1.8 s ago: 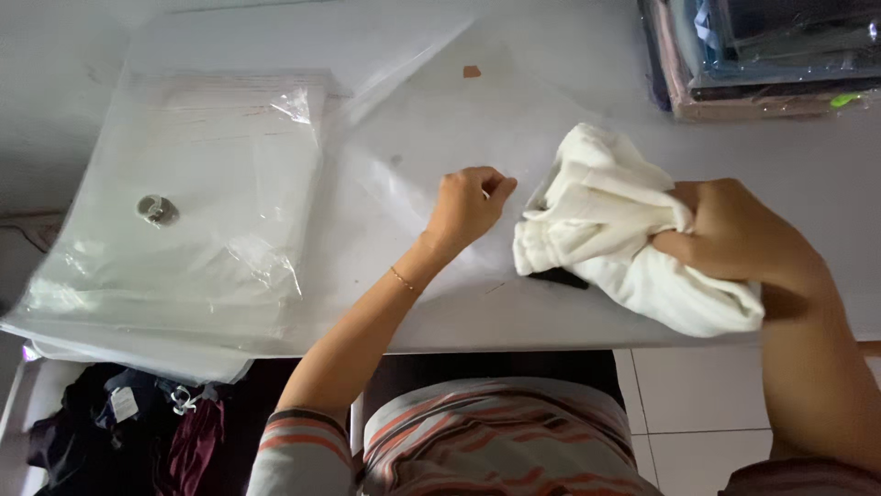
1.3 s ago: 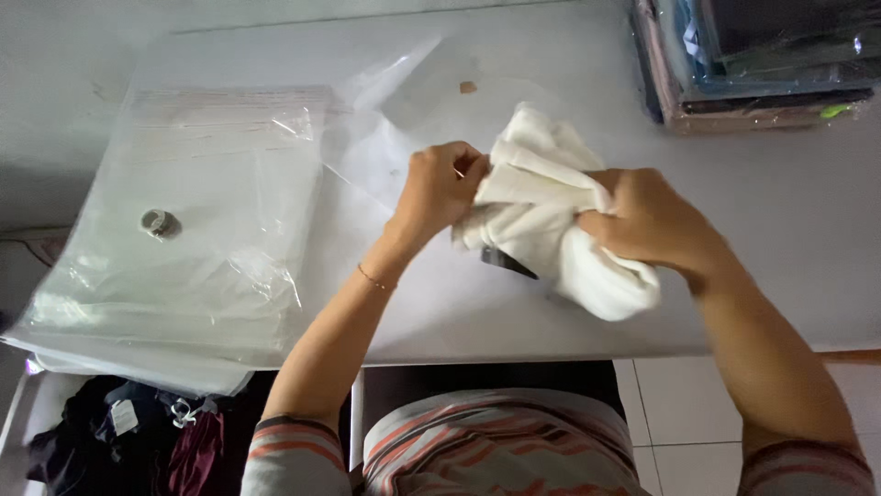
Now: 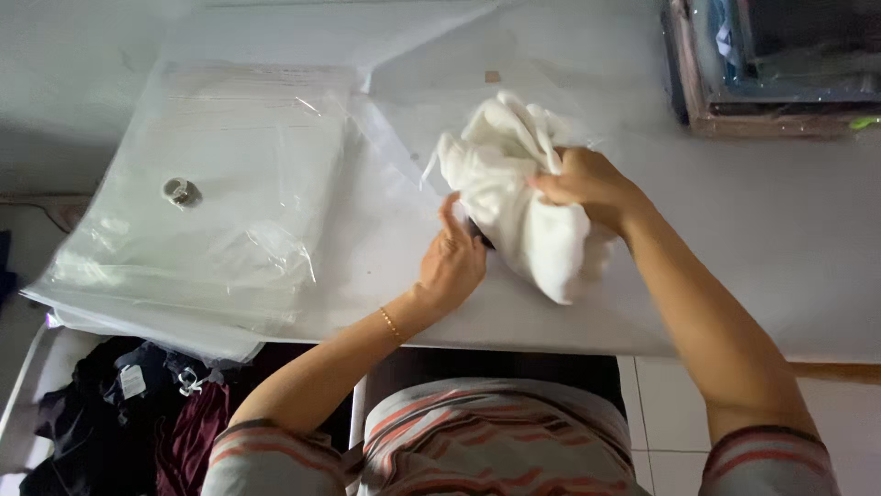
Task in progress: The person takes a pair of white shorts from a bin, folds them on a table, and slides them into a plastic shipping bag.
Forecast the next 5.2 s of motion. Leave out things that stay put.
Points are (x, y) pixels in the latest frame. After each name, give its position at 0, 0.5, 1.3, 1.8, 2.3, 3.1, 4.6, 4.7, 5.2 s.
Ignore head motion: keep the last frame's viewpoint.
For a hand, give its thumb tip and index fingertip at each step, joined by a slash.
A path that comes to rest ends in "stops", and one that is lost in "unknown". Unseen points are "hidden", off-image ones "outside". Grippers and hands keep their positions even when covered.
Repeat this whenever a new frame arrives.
white shorts with red logo: (516, 193) (503, 172) (509, 222) (481, 192) (475, 200) (446, 167) (440, 171) (438, 168) (422, 135)
clear plastic bag: (475, 131) (479, 126) (437, 154) (456, 148) (437, 156) (432, 167) (450, 178) stops
left hand: (479, 239)/(454, 197) (464, 191)/(441, 217) (474, 126)/(470, 129) (551, 175)/(551, 183) (482, 277)/(450, 288) (495, 295)/(498, 303) (559, 344)/(529, 273) (568, 344)/(533, 273) (623, 344)/(589, 294)
right hand: (529, 178)/(544, 180) (505, 171)/(522, 172) (516, 236)/(512, 194) (482, 230)/(493, 223) (484, 202)/(495, 186) (455, 174)/(453, 139) (451, 168)/(440, 134) (453, 168)/(445, 137) (428, 124)/(418, 98)

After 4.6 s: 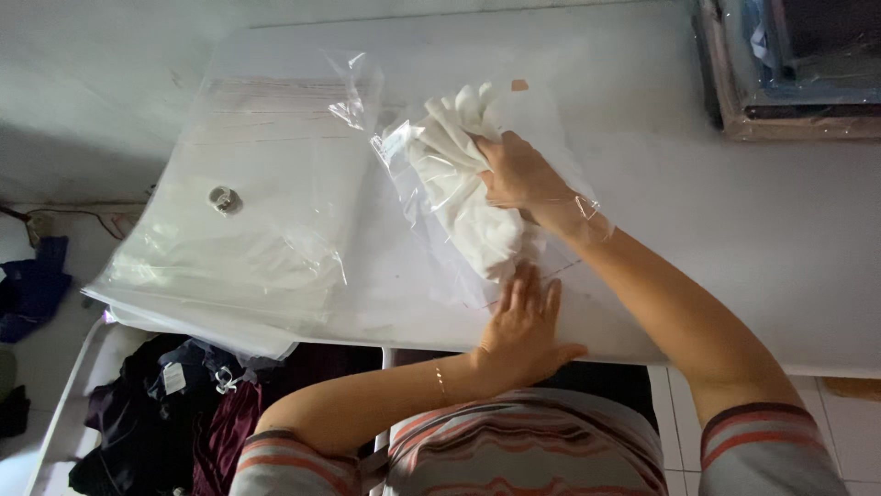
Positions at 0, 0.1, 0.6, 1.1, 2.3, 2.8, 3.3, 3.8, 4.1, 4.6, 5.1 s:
white shorts with red logo: (465, 179) (463, 177) (448, 144) (444, 135) (494, 135) (495, 139) (489, 159) (483, 161) (485, 157) (480, 159) (467, 157)
clear plastic bag: (475, 186) (473, 182) (475, 181) (482, 177) (512, 179) (510, 179) (510, 192) (505, 192) (508, 191) (511, 192) (504, 194)
left hand: (585, 353)/(553, 280) (594, 353)/(558, 281) (652, 354)/(616, 303) (532, 225)/(528, 203) (530, 233)/(538, 234) (555, 253)/(577, 228) (545, 262)/(554, 256) (535, 270)/(541, 271) (543, 269)/(545, 280) (543, 273)/(543, 279) (627, 353)/(616, 280)
right hand: (476, 176)/(465, 144) (478, 176)/(470, 146) (453, 133)/(444, 109) (471, 156)/(477, 132) (513, 149)/(522, 106) (455, 180)/(441, 165) (413, 187)/(406, 165) (397, 213)/(376, 170) (399, 205)/(381, 166) (449, 274)/(422, 219) (503, 182)/(495, 145)

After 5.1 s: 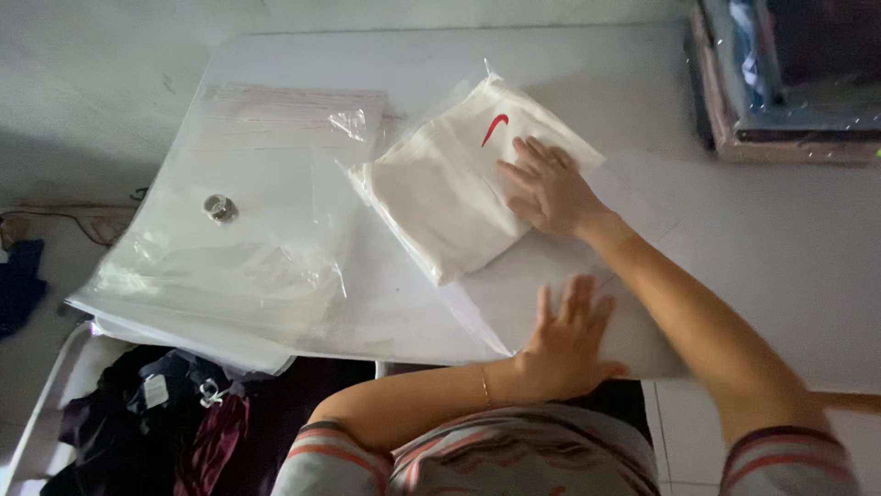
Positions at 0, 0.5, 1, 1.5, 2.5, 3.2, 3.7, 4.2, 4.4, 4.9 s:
white shorts with red logo: (471, 176) (478, 180) (477, 180) (485, 199) (478, 198) (469, 191) stops
clear plastic bag: (507, 214) (506, 215) (502, 215) (499, 232) (499, 234) (494, 235) (490, 231) (486, 226) (489, 225) (483, 220)
left hand: (627, 373)/(616, 300) (627, 370)/(606, 293) (624, 360)/(589, 286) (590, 333)/(570, 273) (560, 310)/(556, 307) (621, 411)/(590, 322) (618, 412)/(591, 321) (573, 284)/(574, 283) (558, 262)/(563, 263) (567, 275)/(573, 286)
right hand: (507, 201)/(498, 165) (459, 131)/(507, 98) (465, 153)/(477, 116) (407, 235)/(387, 203) (454, 276)/(441, 235) (477, 275)/(484, 206) (468, 254)/(474, 192) (481, 196)/(504, 155) (470, 170)/(496, 140) (442, 152)/(487, 111)

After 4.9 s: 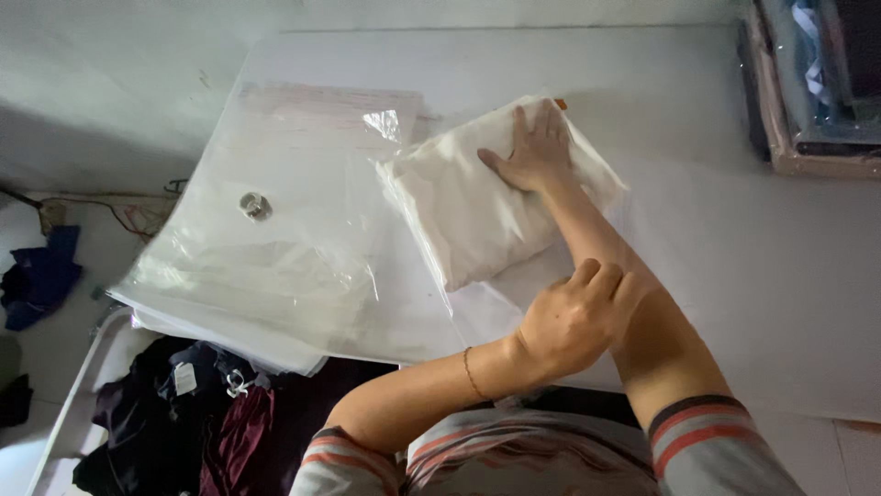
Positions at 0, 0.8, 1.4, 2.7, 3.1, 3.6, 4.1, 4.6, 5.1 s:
white shorts with red logo: (498, 189) (500, 180) (495, 179) (499, 177) (499, 184) (498, 182) (539, 195) stops
clear plastic bag: (516, 225) (519, 218) (513, 220) (523, 234) (525, 241) (523, 241) (546, 251) stops
left hand: (608, 288)/(614, 300) (602, 283)/(602, 300) (602, 281)/(604, 302) (505, 208)/(482, 172) (455, 166)/(424, 139) (418, 173)/(383, 184) (483, 175)/(470, 129) (544, 183)/(545, 149) (498, 237)/(509, 203)
right hand: (474, 152)/(522, 111) (412, 226)/(404, 183) (408, 213)/(391, 184) (524, 220)/(561, 163) (601, 367)/(587, 354) (568, 169)/(599, 163) (634, 220)/(652, 176) (573, 210)/(578, 165) (620, 260)/(612, 229)

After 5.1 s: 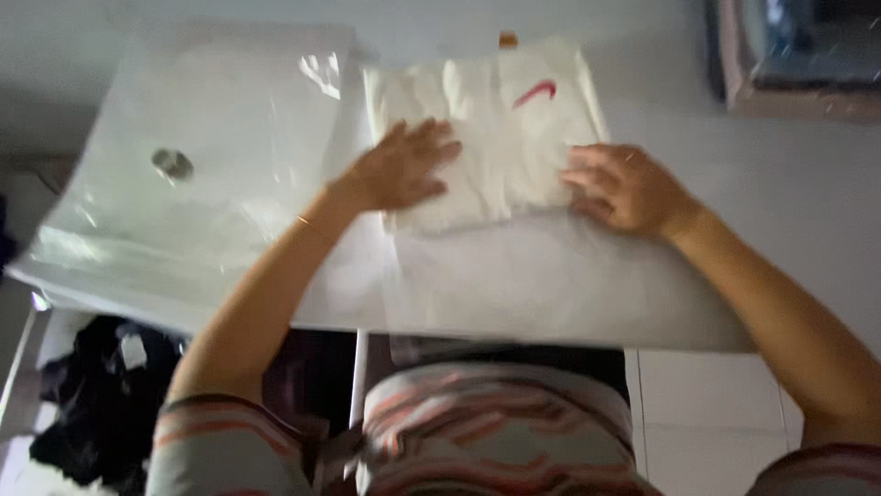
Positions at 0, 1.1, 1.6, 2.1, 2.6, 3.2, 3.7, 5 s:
white shorts with red logo: (485, 135) (491, 132) (491, 132) (489, 132) (490, 130) (490, 127) (490, 125) (517, 166)
clear plastic bag: (493, 196) (501, 190) (496, 180) (489, 143) (490, 133) (491, 130) (490, 127) (517, 166)
left hand: (447, 187)/(457, 148) (374, 244)/(393, 253) (389, 255)/(399, 247) (369, 214)/(364, 223) (367, 189)/(370, 198) (390, 186)/(372, 155) (498, 149)/(494, 99) (412, 126)/(404, 118)
right hand: (572, 207)/(565, 174) (639, 238)/(608, 222) (627, 234)/(628, 233) (635, 167)/(619, 182) (611, 139)/(613, 166) (600, 145)/(629, 134) (537, 128)/(541, 86) (586, 128)/(580, 82)

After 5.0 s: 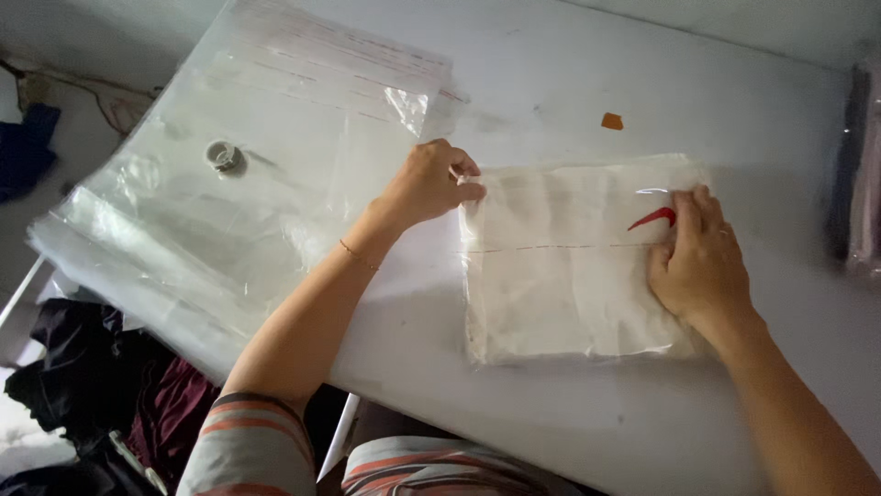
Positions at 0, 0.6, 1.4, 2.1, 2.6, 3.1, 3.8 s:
white shorts with red logo: (581, 262) (580, 259) (585, 258) (600, 244) (574, 240) (559, 246) (559, 246)
clear plastic bag: (581, 262) (580, 259) (585, 258) (600, 244) (574, 240) (559, 246) (559, 246)
left hand: (481, 191)/(475, 178) (481, 185)/(467, 178) (483, 178)/(479, 167) (482, 228)/(461, 172) (431, 201)/(444, 215) (536, 168)/(539, 132) (545, 195)/(542, 149)
right hand: (669, 247)/(676, 196) (669, 245)/(676, 195) (669, 238)/(674, 198) (688, 228)/(692, 214) (687, 263)/(687, 269) (643, 200)/(645, 158) (594, 209)/(617, 163)

